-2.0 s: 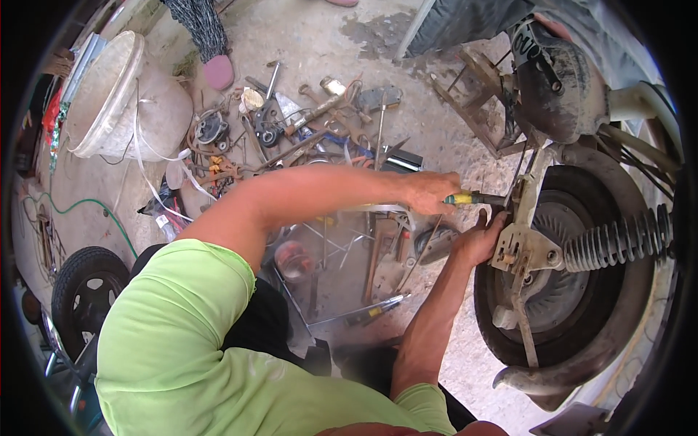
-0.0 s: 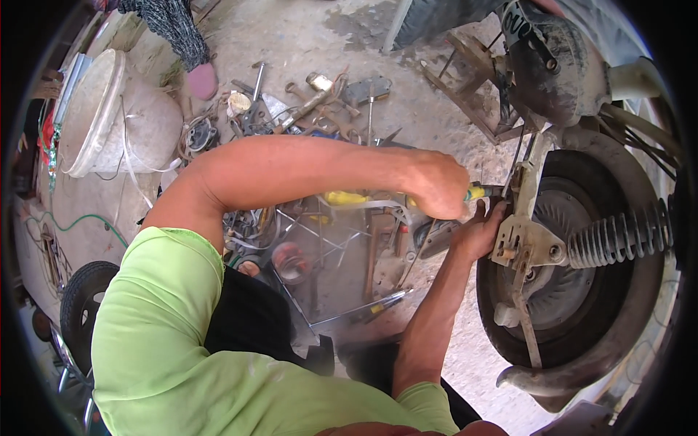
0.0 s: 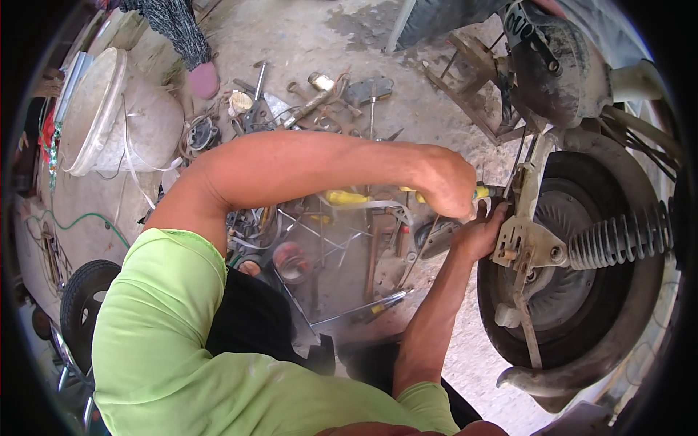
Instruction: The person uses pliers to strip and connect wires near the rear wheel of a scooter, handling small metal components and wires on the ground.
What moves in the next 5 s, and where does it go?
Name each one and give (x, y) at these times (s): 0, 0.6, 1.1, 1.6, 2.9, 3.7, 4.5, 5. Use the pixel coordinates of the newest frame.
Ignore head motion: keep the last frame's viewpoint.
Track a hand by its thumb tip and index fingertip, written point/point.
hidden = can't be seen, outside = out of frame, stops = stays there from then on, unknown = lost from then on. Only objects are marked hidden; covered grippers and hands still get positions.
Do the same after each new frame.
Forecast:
green and yellow handled pliers: (480, 193) (466, 182) (467, 190) (469, 197) (434, 184) (385, 190) stops
left hand: (463, 214)/(441, 197) (449, 197)/(449, 186) (444, 215)/(431, 197) (454, 220)/(435, 209) (437, 190)/(433, 176) (503, 193)/(500, 191) stops

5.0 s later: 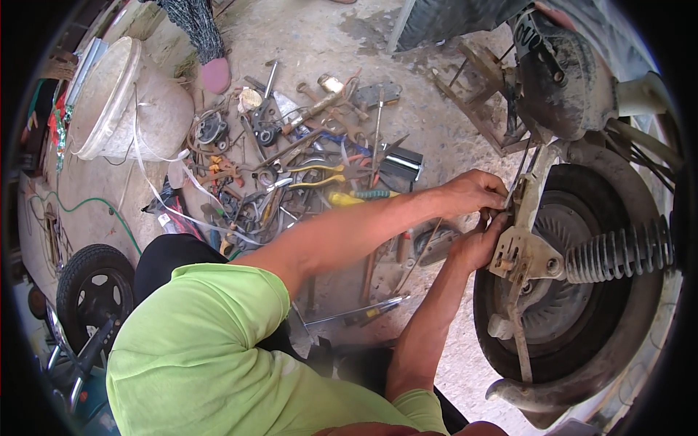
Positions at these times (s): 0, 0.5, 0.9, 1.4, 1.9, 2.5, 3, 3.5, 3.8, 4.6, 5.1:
yellow and black handled pliers: (332, 173) (332, 173) (332, 173) (332, 173) (332, 173) (332, 173) (332, 173) (332, 173) (342, 173) (337, 180) (332, 158)
small metal bolt fitting: hidden hidden (477, 198) (446, 166) (425, 158) (443, 161) (443, 155) (442, 164) (430, 160) (418, 166) (419, 173)
left hand: (504, 205)/(503, 205) (504, 203)/(505, 203) (480, 181)/(489, 188) (438, 159)/(458, 175) (414, 152)/(449, 143) (429, 161)/(439, 156) (427, 140)/(434, 149) (328, 176)/(332, 162) (323, 192)/(342, 167) (295, 210)/(314, 199) (281, 172)/(316, 152)
right hand: (502, 215)/(507, 205) (503, 215)/(509, 205) (483, 208)/(489, 200) (441, 174)/(452, 166) (420, 166)/(431, 157) (436, 169)/(450, 162) (438, 167)/(452, 160) (443, 171)/(445, 159) (430, 167)/(428, 155) (424, 173)/(422, 160) (424, 179)/(424, 167)

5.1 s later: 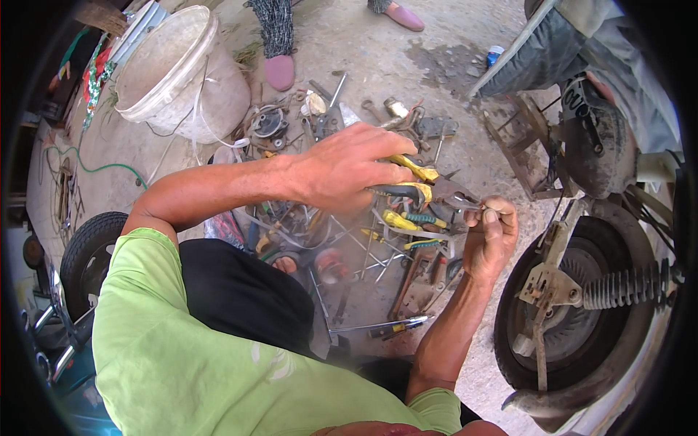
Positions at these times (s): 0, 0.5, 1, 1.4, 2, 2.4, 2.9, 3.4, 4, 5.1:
yellow and black handled pliers: (420, 183) (412, 183) (340, 167) (355, 180) (363, 176) (367, 178) (369, 178) (385, 183) (344, 183) (329, 193)
small metal bolt fitting: (485, 208) (478, 210) (469, 214) (459, 205) (444, 206) (441, 196) (434, 195) (442, 208) (480, 194) (503, 221)
left hand: (368, 185)/(411, 175) (366, 181)/(388, 176) (318, 180)/(325, 163) (335, 190)/(336, 175) (348, 183)/(358, 171) (347, 186)/(359, 173) (344, 188)/(359, 173) (359, 199)/(367, 179) (327, 194)/(332, 182) (418, 199)/(419, 195)
right hand: (489, 214)/(490, 204) (478, 213)/(481, 210) (464, 218)/(456, 233) (460, 203)/(445, 210) (450, 208)/(443, 205) (442, 205)/(448, 196) (439, 205)/(443, 190) (441, 208)/(444, 190) (474, 197)/(481, 183) (509, 229)/(505, 222)

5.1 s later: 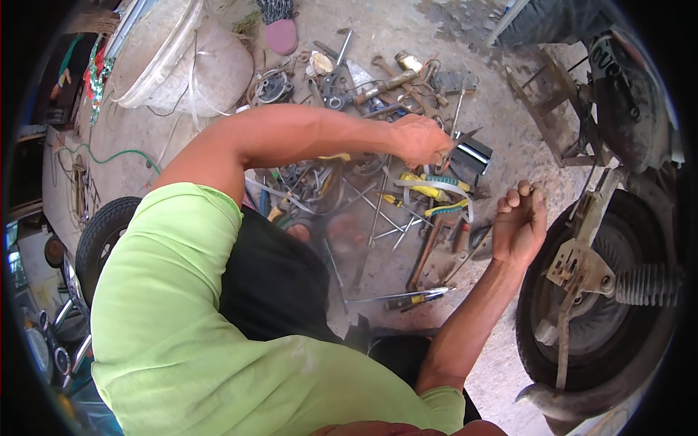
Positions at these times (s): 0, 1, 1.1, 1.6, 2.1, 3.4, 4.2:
small metal bolt fitting: (532, 187) (520, 166) (520, 165) (531, 169) (515, 155) (440, 141) hidden
thin metal wire rod: (449, 150) (463, 62) (464, 62) (464, 110) (403, 107) hidden hidden
left hand: (437, 159)/(438, 155) outside outside (404, 67)/(396, 60) (352, 95)/(354, 93) (390, 127)/(394, 161) (370, 158)/(360, 178)
right hand: (539, 197)/(534, 188) (528, 177)/(526, 164) (528, 176)/(526, 163) (534, 175)/(533, 164) (515, 162)/(516, 154) (445, 151)/(448, 144) (429, 163)/(423, 167)

